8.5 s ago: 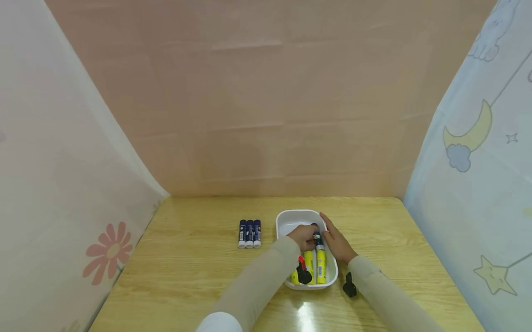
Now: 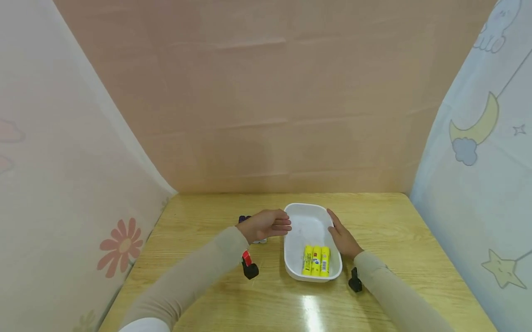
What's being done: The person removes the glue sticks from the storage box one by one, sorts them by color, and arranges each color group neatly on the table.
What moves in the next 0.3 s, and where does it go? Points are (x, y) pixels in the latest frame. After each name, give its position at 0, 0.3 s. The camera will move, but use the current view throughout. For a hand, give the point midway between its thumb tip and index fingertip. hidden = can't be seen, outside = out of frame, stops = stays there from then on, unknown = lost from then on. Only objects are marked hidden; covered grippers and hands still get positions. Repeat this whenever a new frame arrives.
left hand: (292, 219) (303, 225)

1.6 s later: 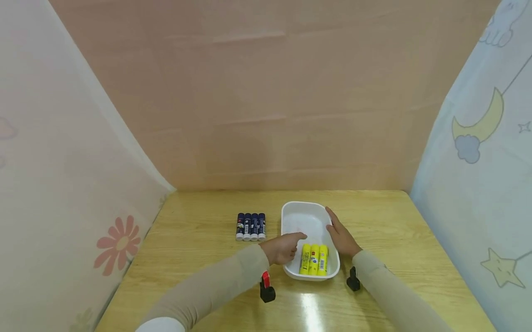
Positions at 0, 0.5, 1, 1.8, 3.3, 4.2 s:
yellow glue stick: (305, 259) (305, 259) (305, 259) (306, 259) (308, 255) (295, 234)
left hand: (306, 242) (310, 252) (308, 252) (312, 256) (313, 254) (298, 234)

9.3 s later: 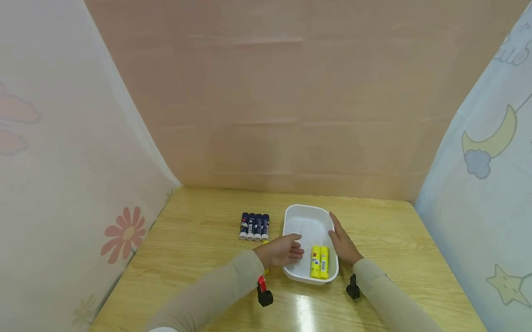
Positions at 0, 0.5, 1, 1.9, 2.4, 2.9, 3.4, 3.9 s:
left hand: (305, 244) (309, 250) (311, 252) (318, 255) (322, 258) (323, 259) (324, 258) (324, 254)

